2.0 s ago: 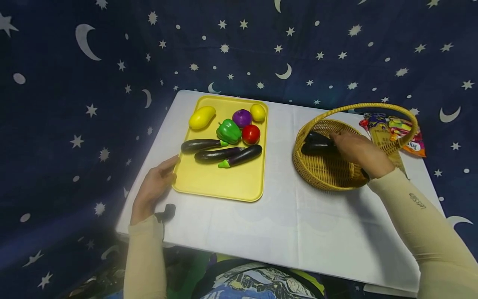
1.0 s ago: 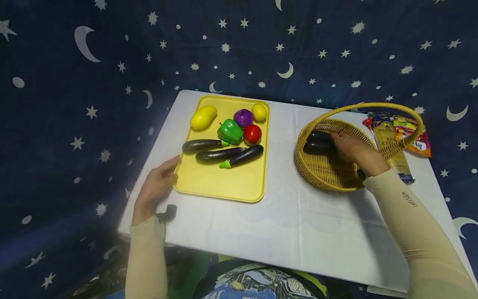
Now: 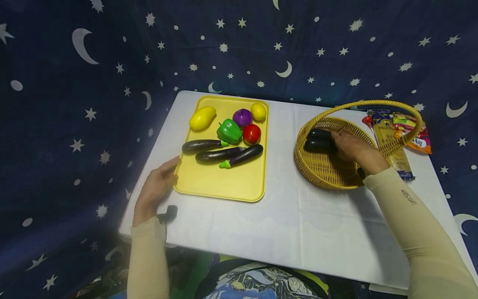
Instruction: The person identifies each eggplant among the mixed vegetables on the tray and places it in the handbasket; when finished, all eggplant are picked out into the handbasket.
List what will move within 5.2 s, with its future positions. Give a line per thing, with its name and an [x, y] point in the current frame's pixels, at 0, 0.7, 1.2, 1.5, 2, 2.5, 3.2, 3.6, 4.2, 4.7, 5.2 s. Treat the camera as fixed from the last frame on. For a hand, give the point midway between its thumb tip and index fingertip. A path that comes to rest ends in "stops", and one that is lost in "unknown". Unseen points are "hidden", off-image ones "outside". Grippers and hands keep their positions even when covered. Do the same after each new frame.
right hand: [339, 143] [337, 147] [330, 140] [329, 139] [296, 149] [256, 151] [254, 149] [252, 150] [254, 151] [257, 150] [259, 152]

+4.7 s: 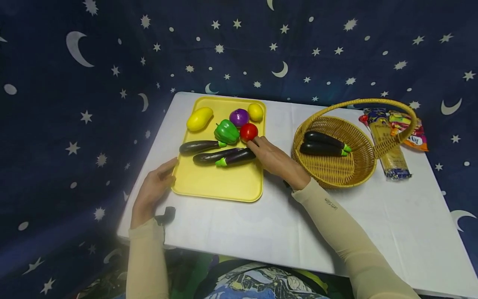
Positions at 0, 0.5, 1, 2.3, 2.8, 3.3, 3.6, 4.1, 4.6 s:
dark eggplant with green stem: [239, 157] [242, 158] [246, 156] [272, 156] [292, 155] [309, 152] [328, 149] stops
right hand: [254, 150] [256, 153] [261, 153] [286, 156] [309, 155] [328, 152] [350, 148] [343, 148] [341, 146]

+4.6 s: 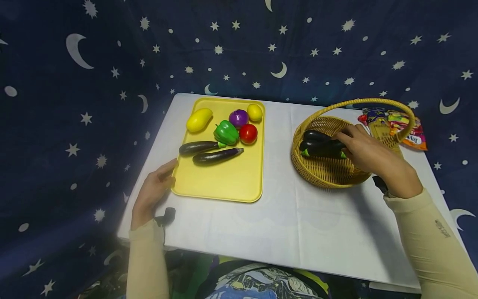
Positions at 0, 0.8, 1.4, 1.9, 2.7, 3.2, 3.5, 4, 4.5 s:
dark eggplant with green stem: [326, 150] [320, 151] [323, 155] [326, 155] [326, 156] [326, 158] [326, 158] [334, 162] [334, 162]
right hand: [340, 146] [337, 152] [341, 156] [342, 155] [343, 157] [338, 158] [337, 158] [319, 156] [284, 152]

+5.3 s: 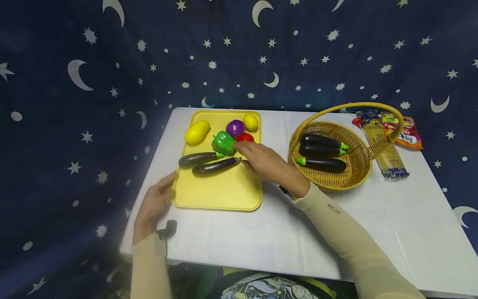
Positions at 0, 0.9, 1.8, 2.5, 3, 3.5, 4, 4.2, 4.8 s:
dark eggplant with purple tip: [217, 167] [217, 167] [217, 167] [217, 167] [215, 168] [216, 168] [221, 168] [224, 168] [230, 167]
right hand: [239, 154] [227, 157] [225, 159] [228, 162] [230, 163] [230, 160] [240, 163] [243, 164] [249, 162]

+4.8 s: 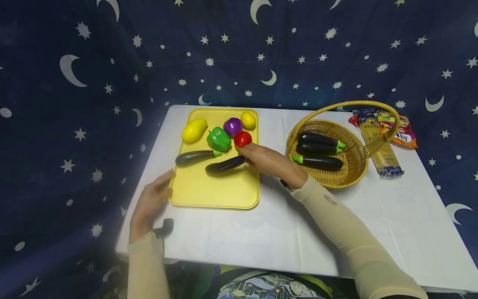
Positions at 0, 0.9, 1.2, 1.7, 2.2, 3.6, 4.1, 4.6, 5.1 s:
dark eggplant with purple tip: [228, 165] [251, 165] [261, 163] [286, 159] [305, 153] [320, 159] [318, 162] stops
right hand: [246, 160] [268, 161] [281, 159] [302, 154] [328, 147] [338, 153] [337, 165] [341, 160] [341, 155]

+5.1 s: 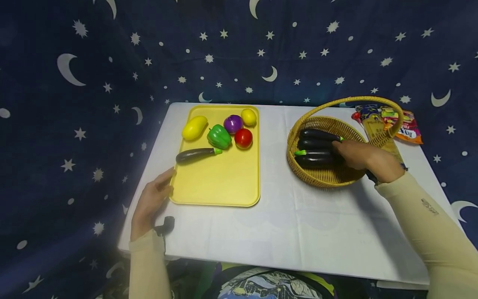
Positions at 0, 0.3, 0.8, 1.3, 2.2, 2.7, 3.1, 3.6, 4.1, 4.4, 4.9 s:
right hand: [343, 152] [339, 153] [338, 155] [339, 158] [304, 152] [244, 149] [221, 145] [209, 143] [204, 145] [202, 151] [206, 154]

